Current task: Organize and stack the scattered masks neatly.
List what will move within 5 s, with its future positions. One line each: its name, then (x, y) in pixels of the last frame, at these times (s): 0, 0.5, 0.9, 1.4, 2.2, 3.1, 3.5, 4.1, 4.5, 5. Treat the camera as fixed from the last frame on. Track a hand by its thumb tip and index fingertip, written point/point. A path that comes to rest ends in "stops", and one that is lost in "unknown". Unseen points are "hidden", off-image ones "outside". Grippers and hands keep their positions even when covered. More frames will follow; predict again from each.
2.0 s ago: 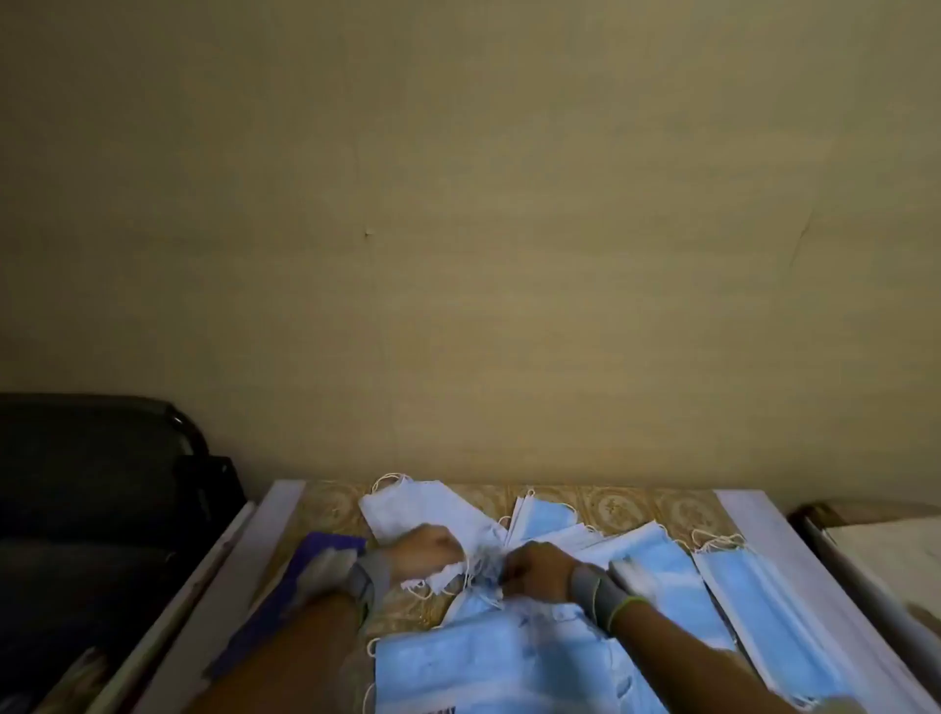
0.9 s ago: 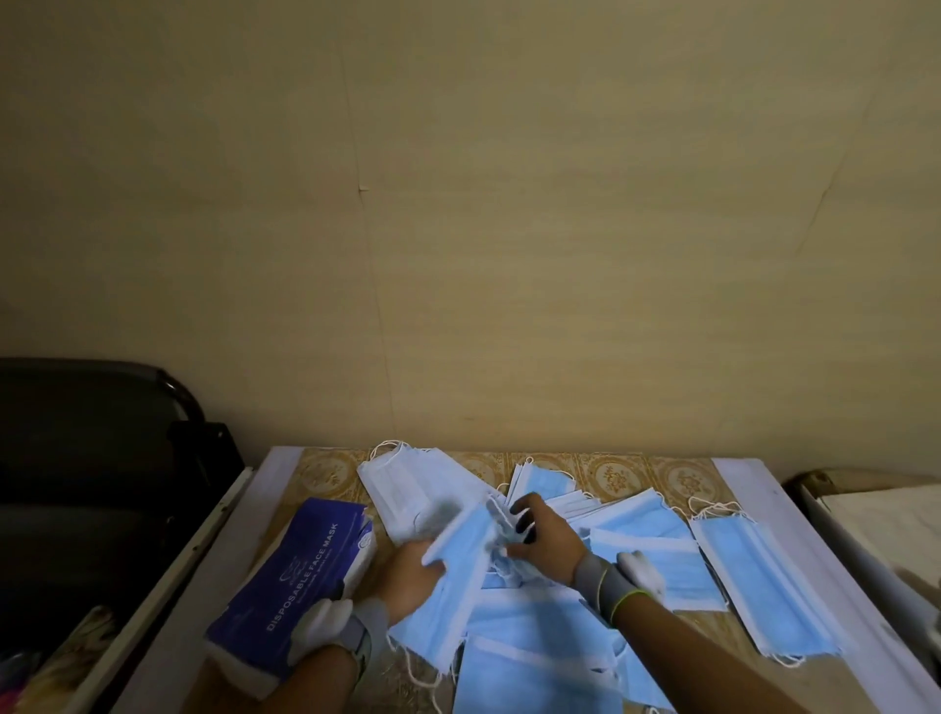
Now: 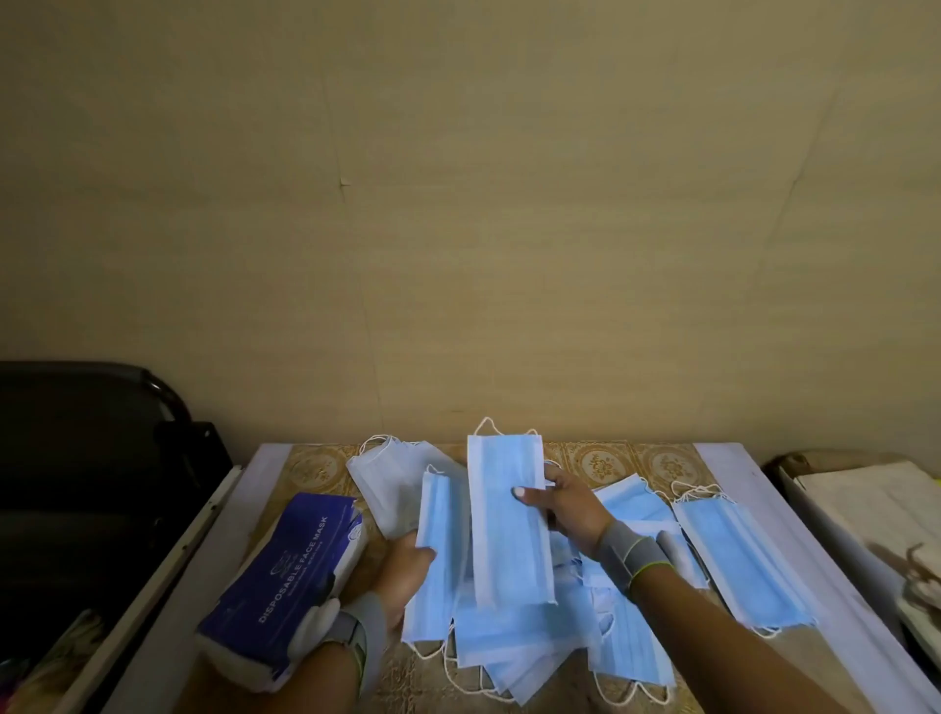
stack of blue face masks: (438, 556) (478, 571) (502, 558) (537, 534) (522, 543) (533, 505) (554, 471) (542, 495) (533, 502) (563, 470)
blue face mask: (509, 518) (490, 564) hidden hidden hidden hidden hidden hidden hidden hidden
blue face mask: (643, 556) (643, 556) (641, 550) (631, 562) (609, 541) (590, 458) (567, 461) (582, 440) (585, 438) (576, 466)
left hand: (428, 555)/(440, 540) (476, 549)/(484, 530) (490, 533)/(495, 533) (523, 514)/(523, 512) (506, 517)/(490, 509) (513, 456)/(528, 466) (546, 445)/(540, 436) (527, 461)/(513, 456) (515, 456)/(506, 453) (554, 421)/(537, 420)
right hand: (512, 500)/(507, 483) (486, 523)/(500, 525) (611, 547)/(597, 522) (622, 537)/(616, 531) (600, 515)/(589, 500) (562, 444)/(560, 443) (555, 467)/(550, 453) (589, 433)/(580, 450) (580, 431)/(580, 444) (569, 459)/(586, 447)

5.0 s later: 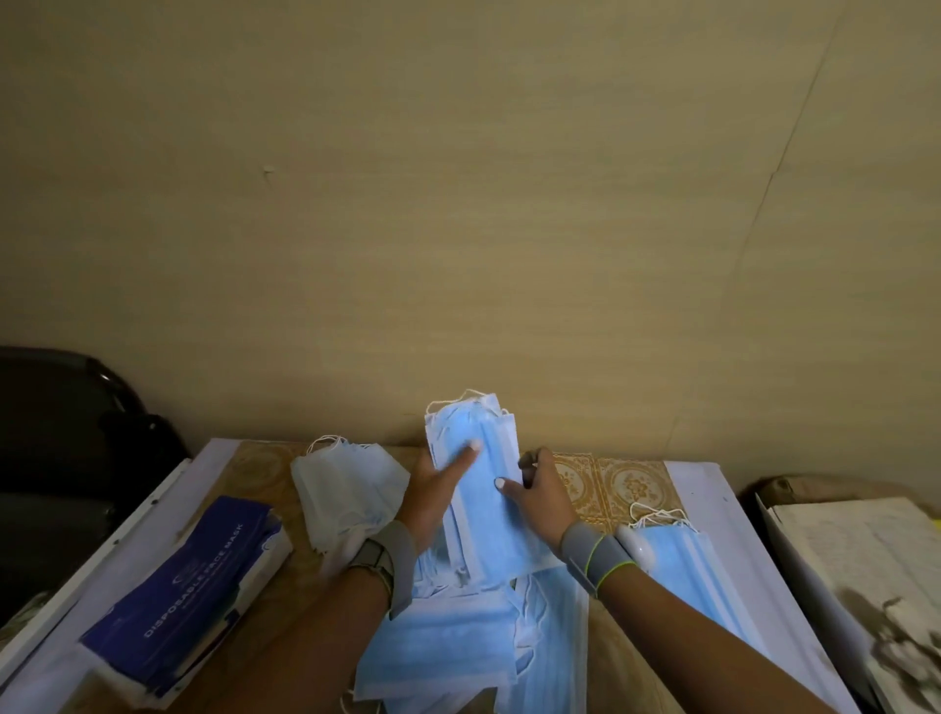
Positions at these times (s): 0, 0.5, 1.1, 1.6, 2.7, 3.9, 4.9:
stack of blue face masks: (479, 493) (488, 515) (515, 534) (525, 525) (492, 494) (457, 518) (439, 584)
small bunch of blue face masks: (694, 581) (694, 581) (694, 581) (689, 600) (505, 488) hidden hidden
left hand: (476, 438)/(466, 434) (483, 524)/(475, 492) (505, 519)/(505, 503) (515, 499)/(513, 491) (450, 421)/(480, 446) (464, 498)/(451, 459) (427, 568)/(425, 538)
right hand: (498, 479)/(517, 466) (500, 516)/(496, 497) (551, 543)/(554, 520) (676, 595)/(729, 584) (500, 474)/(521, 462) (446, 524)/(471, 466) (535, 580)/(584, 553)

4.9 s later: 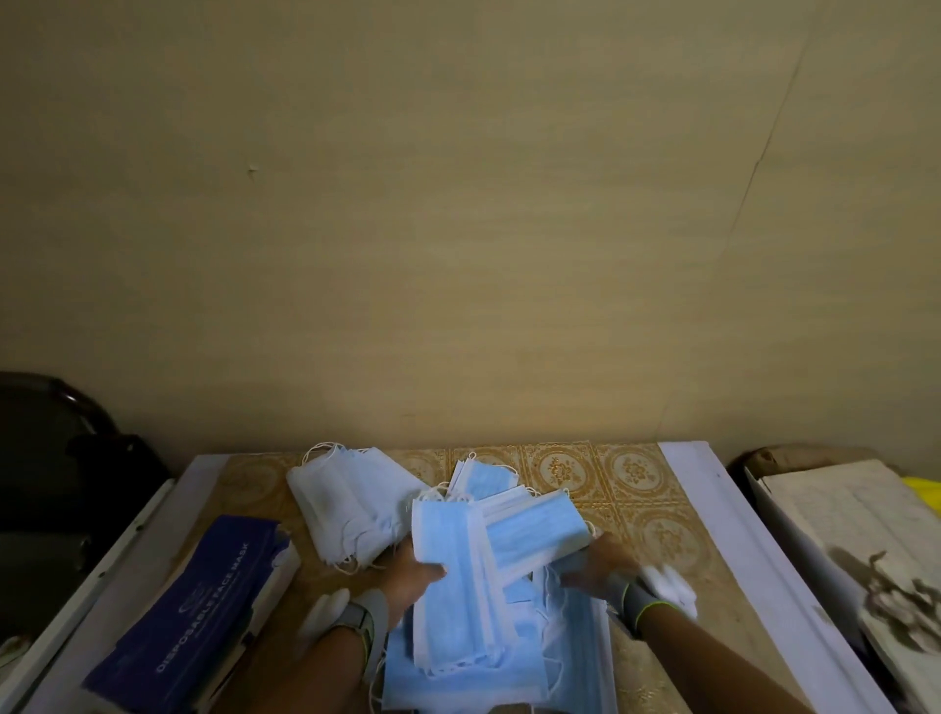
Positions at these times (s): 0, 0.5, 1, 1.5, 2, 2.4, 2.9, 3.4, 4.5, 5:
stack of blue face masks: (459, 583) (459, 595) (452, 593) (454, 596) (455, 596) (424, 578) (445, 582) (441, 586) (436, 594) (434, 596)
blue face mask: (578, 633) (573, 621) (487, 560) (456, 593) hidden hidden hidden hidden hidden hidden
blue face mask: (532, 533) (532, 533) (532, 533) (532, 533) (529, 542) (512, 540) (452, 585) hidden hidden hidden
blue face mask: hidden hidden hidden hidden hidden hidden (525, 531) (521, 531) (438, 568) (430, 593)
left hand: (446, 568)/(439, 538) (447, 585)/(436, 548) (428, 535)/(421, 543) (450, 538)/(437, 544) (449, 587)/(434, 559) (405, 562)/(389, 548) (429, 519)/(407, 533) (415, 575)/(393, 562) (398, 512)/(394, 545) (422, 583)/(386, 551)
right hand: (554, 570)/(596, 538) (561, 568)/(576, 575) (487, 506)/(487, 505) (477, 552)/(486, 529) (533, 585)/(521, 529) (550, 519)/(550, 518) (437, 577)/(433, 568) (521, 567)/(537, 533) (437, 584)/(445, 580) (463, 593)/(453, 547)

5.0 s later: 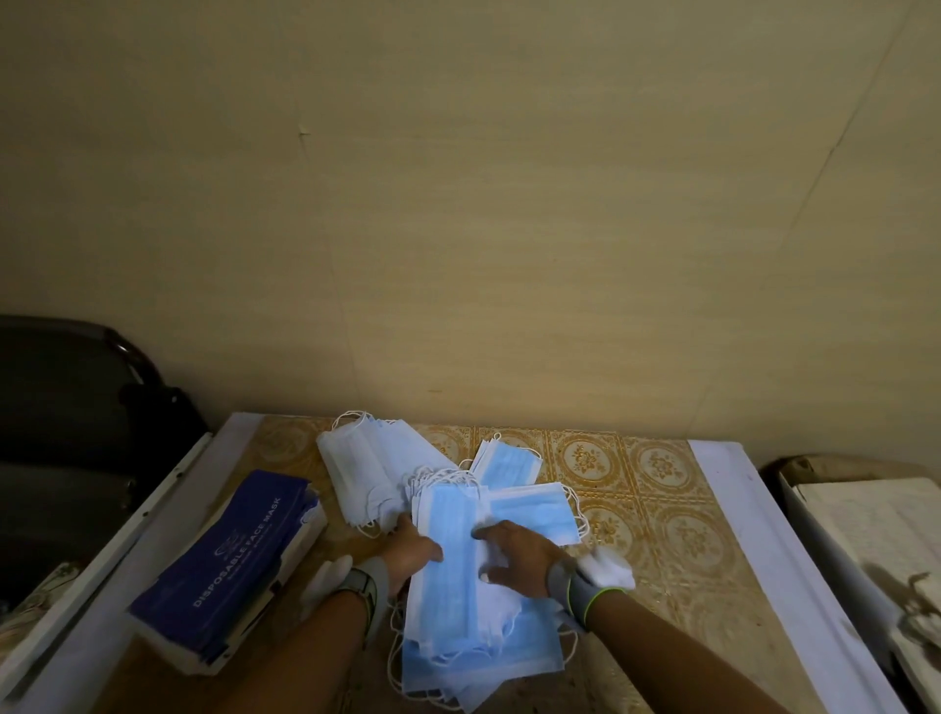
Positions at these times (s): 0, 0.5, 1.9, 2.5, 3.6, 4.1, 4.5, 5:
stack of blue face masks: (451, 567) (434, 565) (440, 534) (479, 520) (491, 488) (569, 503) (607, 501) (566, 501)
blue face mask: (529, 514) (515, 516) (440, 540) hidden hidden hidden hidden hidden
blue face mask: (484, 660) (484, 660) (484, 660) (484, 660) (484, 660) (483, 641) (493, 582) (517, 508)
left hand: (441, 553)/(408, 520) (426, 545)/(404, 516) (430, 526)/(421, 504) (499, 515)/(467, 469) (470, 529)/(463, 513) (488, 623)/(476, 564) (485, 558)/(473, 553) (505, 480)/(511, 473)
right hand: (481, 567)/(473, 523) (534, 545)/(527, 504) (447, 548)/(469, 515) (474, 545)/(498, 474) (486, 496)/(495, 480) (570, 506)/(577, 495) (611, 503)/(619, 494) (551, 504)/(555, 484)

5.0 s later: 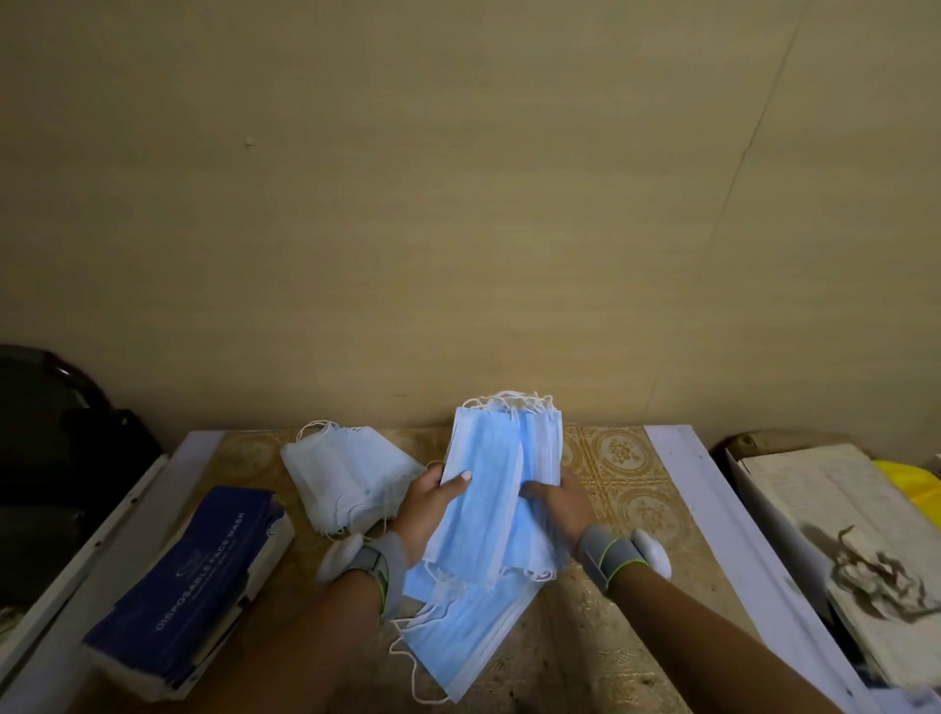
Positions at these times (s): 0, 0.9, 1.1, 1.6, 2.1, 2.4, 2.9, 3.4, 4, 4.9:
stack of blue face masks: (529, 489) (505, 490) (528, 494) (560, 503) (565, 504) (561, 507) (580, 515) (574, 514) (560, 510) (538, 473)
blue face mask: (478, 493) (501, 490) hidden hidden hidden hidden hidden hidden hidden hidden
small bunch of blue face masks: (471, 486) (471, 486) (471, 486) (471, 486) (471, 486) (477, 500) (480, 491) (490, 479) (588, 442) (561, 470)
blue face mask: (470, 626) (470, 626) (470, 626) (477, 627) (445, 646) stops
left hand: (470, 473)/(476, 466) (487, 468)/(486, 463) (477, 482)/(475, 484) (497, 608)/(477, 562) (477, 592)/(444, 609) (450, 503)/(432, 532) (453, 537)/(423, 504) (445, 511)/(440, 512) (529, 474)/(527, 461) (538, 484)/(484, 433)
right hand: (515, 492)/(519, 474) (508, 473)/(508, 464) (539, 478)/(544, 472) (575, 487)/(581, 479) (577, 487)/(588, 485) (575, 490)/(585, 488) (594, 497)/(603, 500) (587, 500)/(597, 498) (580, 475)/(574, 474) (535, 488)/(546, 454)

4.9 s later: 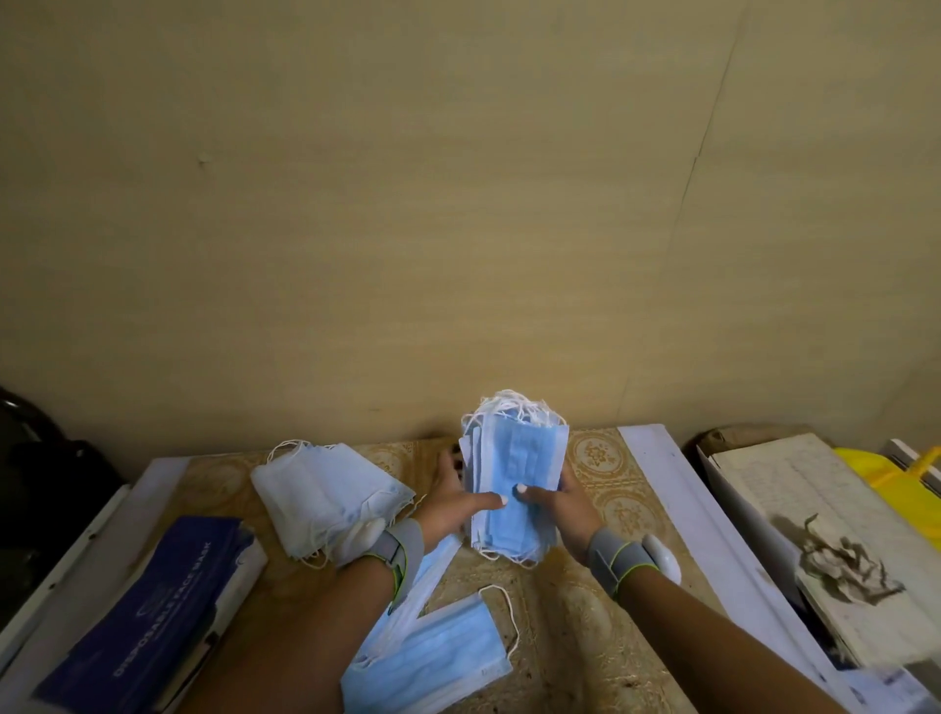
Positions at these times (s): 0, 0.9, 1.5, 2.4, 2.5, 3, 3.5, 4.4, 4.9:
stack of blue face masks: (513, 481) (508, 505) (514, 505) (500, 500) (497, 500) (497, 497) (509, 502) (518, 503) (475, 492)
blue face mask: (410, 596) (410, 596) (397, 562) (481, 501) (482, 502) (491, 495) hidden hidden hidden
blue face mask: (429, 658) (429, 658) (429, 658) (429, 658) (429, 658) (429, 658) (427, 669) (429, 491) (461, 486)
left hand: (513, 493)/(458, 444) (474, 536)/(455, 485) (408, 542)/(402, 557) (470, 507)/(492, 475) (474, 501)/(490, 478) (462, 495)/(463, 467) (442, 634)/(426, 576) (422, 467)/(408, 448) (470, 468)/(420, 443)
right hand: (510, 498)/(521, 461) (499, 518)/(514, 503) (509, 517)/(526, 506) (498, 467)/(497, 485) (511, 479)/(505, 487) (505, 476)/(503, 474) (520, 483)/(523, 484) (527, 483)/(531, 481) (488, 475)/(479, 462)

